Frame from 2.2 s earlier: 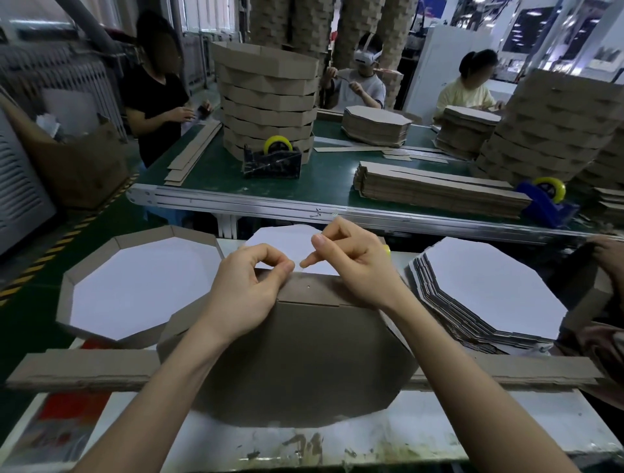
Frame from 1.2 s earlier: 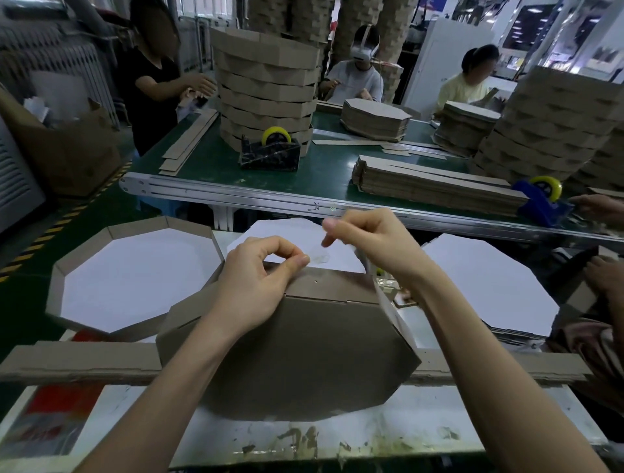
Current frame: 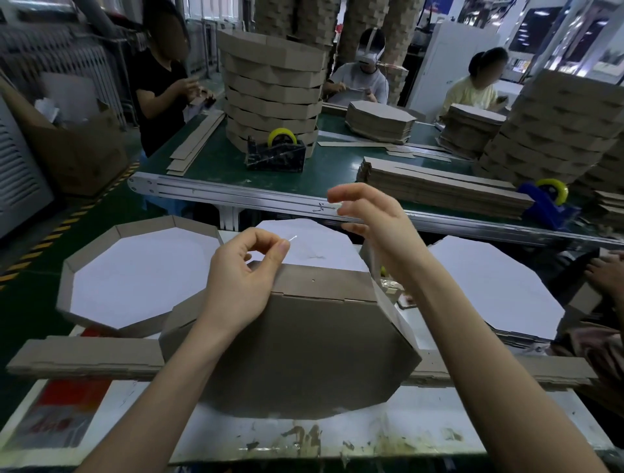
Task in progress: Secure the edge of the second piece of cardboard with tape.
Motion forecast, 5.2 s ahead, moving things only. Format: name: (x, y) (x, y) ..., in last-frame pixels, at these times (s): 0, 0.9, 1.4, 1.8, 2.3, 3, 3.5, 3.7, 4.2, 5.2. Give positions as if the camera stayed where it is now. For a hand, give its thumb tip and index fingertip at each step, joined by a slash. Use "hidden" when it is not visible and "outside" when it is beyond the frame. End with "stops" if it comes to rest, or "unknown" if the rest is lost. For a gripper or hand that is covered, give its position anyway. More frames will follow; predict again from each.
polygonal cardboard tray with white inside: (293, 341) (293, 346) (291, 347) (289, 360) (286, 359) (286, 358) (287, 360) (288, 359) (285, 364) (276, 371)
piece of clear tape: (293, 239) (299, 245) (336, 235) (338, 236) (330, 239) (328, 246) (327, 254) (327, 255) (332, 280) (323, 314)
left hand: (285, 239)/(287, 245) (275, 237)/(274, 240) (316, 299)/(328, 276) (318, 311)/(328, 292) (316, 315)/(323, 280) (315, 310)/(323, 287) (312, 312)/(323, 291) (307, 311)/(328, 290) (306, 305)/(313, 284) (306, 304)/(328, 278)
right hand: (343, 206)/(326, 197) (313, 247)/(319, 248) (336, 220)/(342, 237) (344, 238)/(348, 247) (330, 271)/(336, 248) (332, 281)/(336, 257) (334, 285)/(334, 261) (335, 281)/(337, 259) (338, 266)/(344, 256) (322, 320)/(357, 329)

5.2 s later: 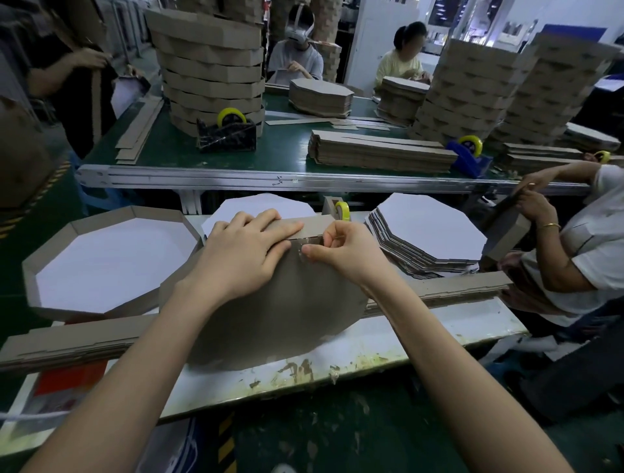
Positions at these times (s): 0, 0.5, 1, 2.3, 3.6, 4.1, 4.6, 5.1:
polygonal cardboard tray with white inside: (270, 294) (271, 290) (269, 289) (274, 287) (291, 245) (290, 248) (291, 249) (284, 261)
piece of clear tape: hidden hidden hidden hidden hidden (355, 239) (340, 235) (320, 179)
left hand: (286, 237)/(300, 217) (285, 236)/(293, 218) (284, 234)/(303, 216) (310, 245)/(296, 211) (304, 208)/(295, 193) (305, 212)/(297, 196) (303, 210)/(303, 199) (317, 222)/(298, 198)
right hand: (301, 250)/(328, 248) (312, 236)/(321, 245) (306, 229)/(309, 249) (351, 203)/(346, 222) (354, 226)/(351, 229) (356, 247)/(356, 256) (337, 239)/(336, 244) (316, 168)/(319, 181)

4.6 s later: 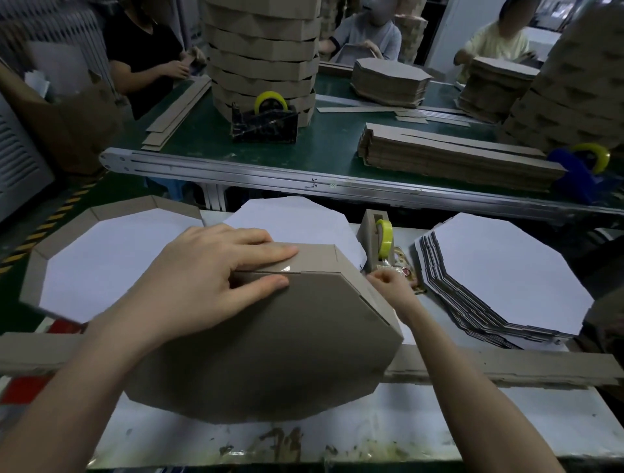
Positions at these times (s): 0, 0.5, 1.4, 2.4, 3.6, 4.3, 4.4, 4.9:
polygonal cardboard tray with white inside: (257, 334) (239, 357) (224, 383) (229, 372) (230, 376) (242, 366) (243, 355) (256, 340)
piece of clear tape: (371, 272) (324, 225) (325, 264) (329, 237) (321, 287) (345, 284) (346, 270) hidden
left hand: (287, 274)/(300, 245) (296, 309)/(292, 244) (291, 335)/(292, 250) (268, 258)/(243, 205) (287, 330)/(302, 268) (294, 320)/(318, 272) (285, 311)/(313, 266) (290, 288)/(311, 251)
right hand: (367, 276)/(364, 283) (319, 205)/(321, 229) (323, 249)/(326, 271) (329, 233)/(338, 243) (311, 276)/(311, 283) (347, 290)/(332, 291) (349, 272)/(340, 270) (390, 272)/(389, 273)

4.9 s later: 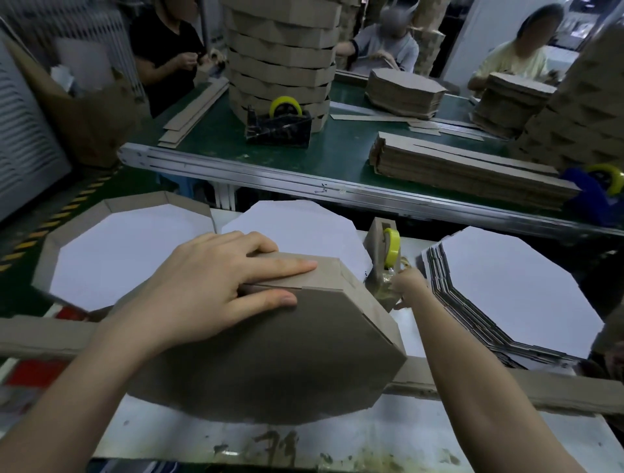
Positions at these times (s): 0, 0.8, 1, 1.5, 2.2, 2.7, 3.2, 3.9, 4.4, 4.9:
polygonal cardboard tray with white inside: (259, 337) (286, 321) (286, 322) (247, 368) (161, 450) outside (163, 452) (166, 449) (162, 454) outside
piece of clear tape: hidden (397, 287) (401, 291) (371, 249) (333, 257) (336, 278) (333, 292) (320, 290) (345, 303) (330, 334)
left hand: (296, 289)/(318, 253) (311, 290)/(328, 260) (311, 291)/(328, 260) (302, 295)/(321, 253) (285, 317)/(301, 256) (286, 318)/(322, 264) (277, 321)/(328, 294) (278, 332)/(273, 281) (278, 338)/(273, 301) (250, 357)/(254, 315)
right hand: (394, 281)/(393, 282) (394, 299)/(395, 302) (397, 301)/(398, 304) (370, 257)/(372, 237) (332, 270)/(326, 243) (342, 286)/(329, 262) (332, 292)/(331, 277) (314, 281)/(349, 305) (338, 327)/(331, 312) (313, 340)/(319, 352)

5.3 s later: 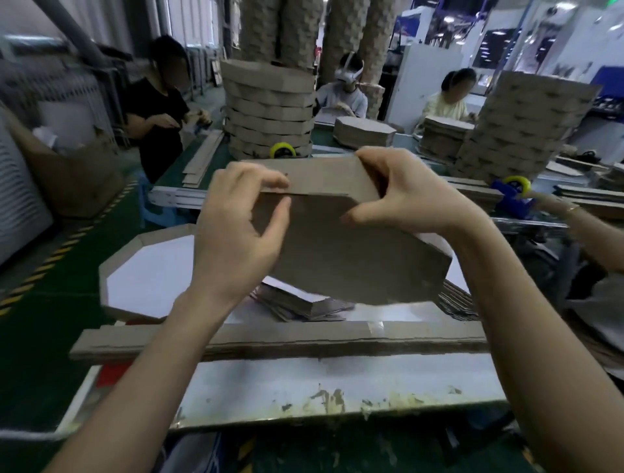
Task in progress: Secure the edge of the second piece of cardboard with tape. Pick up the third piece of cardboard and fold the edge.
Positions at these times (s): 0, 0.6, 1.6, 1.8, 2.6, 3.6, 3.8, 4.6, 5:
polygonal cardboard tray with white inside: (330, 234) (184, 233) (170, 259) stops
flat polygonal cardboard panel, white on one side: (302, 291) (302, 291) (302, 291) (302, 291) (302, 291) (316, 251) (304, 211) (289, 329) (285, 336)
left hand: (289, 202)/(288, 185) (171, 232)/(164, 244) (165, 283)/(161, 279) (160, 291)/(123, 311) (194, 295)/(196, 300) (219, 267)/(228, 264) (215, 254)/(224, 249) (279, 309)/(287, 255) (273, 309)/(280, 308)
right hand: (342, 220)/(343, 189) (226, 265)/(225, 246) (209, 286)/(214, 282) (211, 289)/(214, 287) (216, 286)/(211, 291) (293, 262)/(288, 251) (311, 218)/(304, 211) (299, 294)/(317, 299) (307, 252)/(306, 274)

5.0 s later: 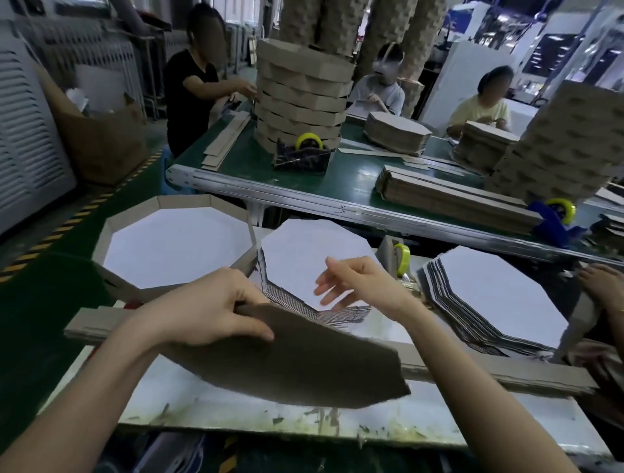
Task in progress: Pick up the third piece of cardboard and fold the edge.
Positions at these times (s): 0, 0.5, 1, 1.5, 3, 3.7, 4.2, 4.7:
flat polygonal cardboard panel, white on one side: (288, 355) (321, 355) (326, 347) (336, 336) (321, 317) (328, 316) (289, 309) (295, 311)
long creased cardboard strip: (312, 346) (326, 341) (332, 302) (382, 295) (427, 280) (405, 283) (395, 300) (385, 308)
left hand: (278, 332)/(286, 332) (284, 322)/(294, 320) (299, 310)/(304, 312) (334, 291)/(329, 293) (329, 272)/(316, 201) (336, 278)/(345, 219) (265, 277)/(268, 269) (264, 285)/(268, 275)
right hand: (324, 264)/(320, 288) (308, 361)/(307, 341) (304, 317)/(303, 296) (347, 310)/(348, 297) (388, 288)/(377, 286) (299, 205)/(299, 213) (328, 242)/(330, 247) (317, 249)/(318, 253)

